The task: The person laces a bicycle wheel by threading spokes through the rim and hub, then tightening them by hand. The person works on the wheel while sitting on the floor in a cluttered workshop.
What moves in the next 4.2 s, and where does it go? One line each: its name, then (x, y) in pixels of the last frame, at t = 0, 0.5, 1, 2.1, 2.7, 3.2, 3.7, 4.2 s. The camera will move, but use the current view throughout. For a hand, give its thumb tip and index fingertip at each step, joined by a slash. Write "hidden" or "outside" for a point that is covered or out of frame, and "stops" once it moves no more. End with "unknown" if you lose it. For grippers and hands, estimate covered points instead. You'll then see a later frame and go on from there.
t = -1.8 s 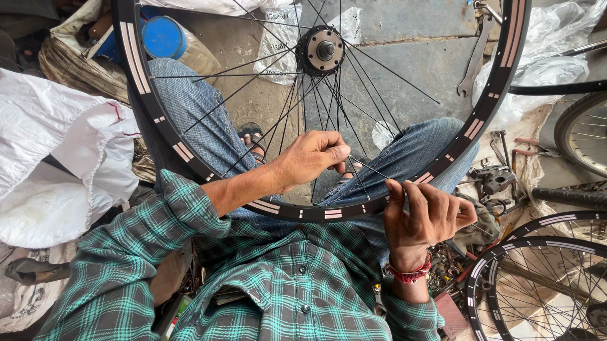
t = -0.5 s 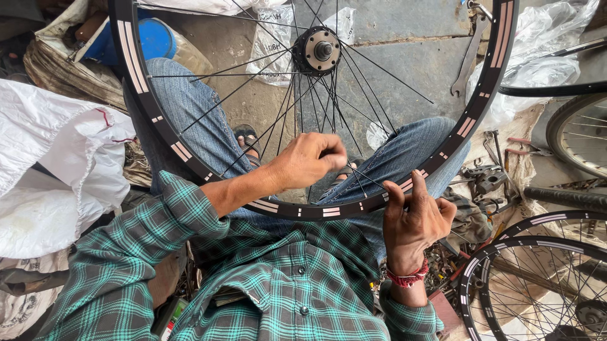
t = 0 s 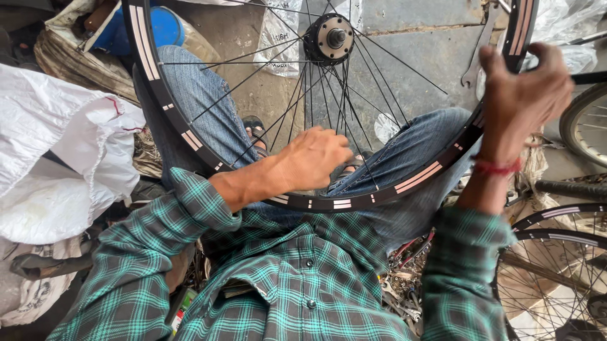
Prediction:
black bicycle wheel with striped rim: (331, 40) (329, 26) (331, 38) (333, 36) stops
thin black loose spoke: hidden hidden hidden (385, 220) (387, 221) (388, 222) (387, 227) (393, 231)
left hand: (333, 169)/(343, 163) (351, 159)/(348, 159) (368, 173)/(375, 170) (375, 177)/(374, 169) unknown
right hand: (493, 62)/(522, 62) (531, 14)/(530, 14) unknown

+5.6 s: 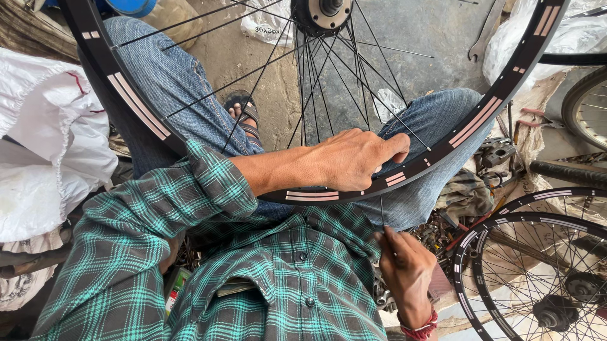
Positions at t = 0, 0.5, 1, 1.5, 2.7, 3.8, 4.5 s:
black bicycle wheel with striped rim: (324, 9) (326, 9) (324, 10) (325, 8) (323, 8) (313, 15) (315, 6)
thin black loose spoke: (384, 225) (390, 226) (392, 225) (388, 224) (376, 229) (322, 10) (334, 6)
left hand: (371, 173)/(397, 153) (371, 174)/(398, 151) (375, 172)/(399, 150) (383, 181)/(401, 165) (373, 176)/(396, 164) (365, 188)/(385, 177) (361, 184)/(382, 168)
right hand: (380, 234)/(386, 228) (389, 231)/(395, 226) (389, 231)/(395, 225) (386, 232)/(388, 225) (379, 252)/(382, 251) (316, 18)/outside (322, 18)/outside

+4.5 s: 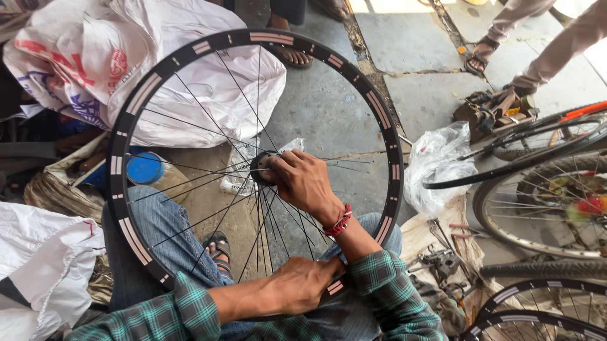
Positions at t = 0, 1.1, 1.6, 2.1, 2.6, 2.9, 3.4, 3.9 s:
left hand: (322, 284)/(336, 268) (326, 273)/(337, 255) (324, 276)/(336, 256) (325, 278)/(342, 268) (323, 276)/(340, 266) (327, 277)/(343, 264) (323, 276)/(336, 260) (323, 276)/(334, 261)

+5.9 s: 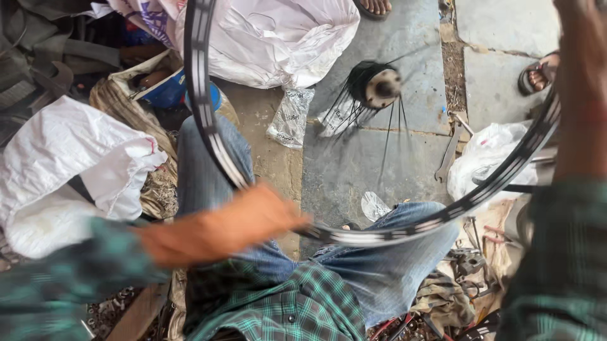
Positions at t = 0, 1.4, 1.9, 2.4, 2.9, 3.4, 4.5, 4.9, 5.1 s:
black bicycle wheel with striped rim: (377, 85) (365, 109) (359, 112) (358, 113) (356, 112) (353, 116) (339, 112) (349, 118) (348, 117)
thin black loose spoke: hidden hidden (526, 168) (526, 165) (522, 163) (524, 150) hidden hidden hidden
left hand: (281, 224)/(306, 220) (343, 129)/(344, 128) (342, 155)/(343, 147) (347, 162)/(346, 151) (359, 158)/(357, 156) (342, 168)/(337, 158) (335, 176)/(333, 168) (341, 174)/(336, 169) (341, 175)/(333, 168)
right hand: (555, 4)/(566, 6) (481, 167)/(497, 170) (479, 166)/(493, 168) (480, 166)/(493, 167) (477, 164)/(489, 165) (479, 155)/(492, 154) (425, 234)/(428, 233) (414, 219)/(411, 225) (414, 220)/(412, 226)

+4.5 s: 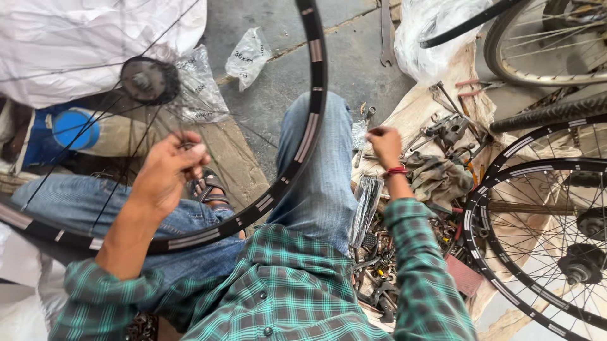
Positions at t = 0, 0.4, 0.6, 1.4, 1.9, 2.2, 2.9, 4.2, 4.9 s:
black bicycle wheel with striped rim: (148, 81) (154, 82) (153, 81) (150, 75) (156, 86) (163, 88) (155, 75) stops
thin black loose spoke: hidden hidden hidden hidden (231, 165) (241, 162) (277, 140) (274, 150) (277, 154)
left hand: (200, 148)/(198, 140) (194, 146)/(191, 142) (195, 146)/(188, 143) (213, 157)/(208, 158) (216, 158)/(225, 167) (220, 163)/(228, 163) (215, 153)/(221, 154) stops
right hand: (366, 132)/(370, 129) (351, 123)/(353, 130) (351, 124)/(354, 130) (350, 118)/(352, 122) (244, 156)/(227, 145) (214, 170)/(187, 148) (255, 141)/(274, 148) (248, 151)/(265, 157) (254, 154)/(266, 150)

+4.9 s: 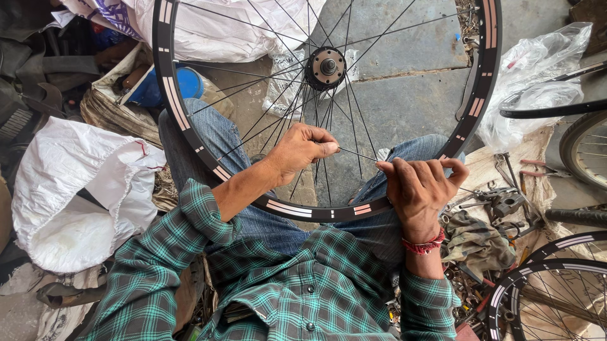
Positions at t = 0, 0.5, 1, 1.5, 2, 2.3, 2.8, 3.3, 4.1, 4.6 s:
black bicycle wheel with striped rim: (326, 68) (326, 68) (326, 68) (326, 68) (323, 66) (317, 70) (317, 67) (315, 69) stops
thin black loose spoke: (398, 168) (398, 167) (398, 169) hidden hidden hidden hidden (389, 247) (400, 236) (395, 239)
left hand: (337, 148)/(339, 151) (336, 139)/(331, 155) (335, 146)/(335, 149) (331, 161)/(340, 143) (336, 154)/(337, 142) (346, 153)/(344, 141) (348, 148)/(342, 142) stops
right hand: (381, 160)/(394, 161) (377, 157)/(393, 164) (375, 157)/(388, 155) (443, 108)/(489, 102) (479, 67)/(486, 59) (478, 36)/(480, 34) (463, 163)/(454, 167) (388, 254)/(391, 249) (398, 236)/(403, 230) (397, 238)/(399, 231)

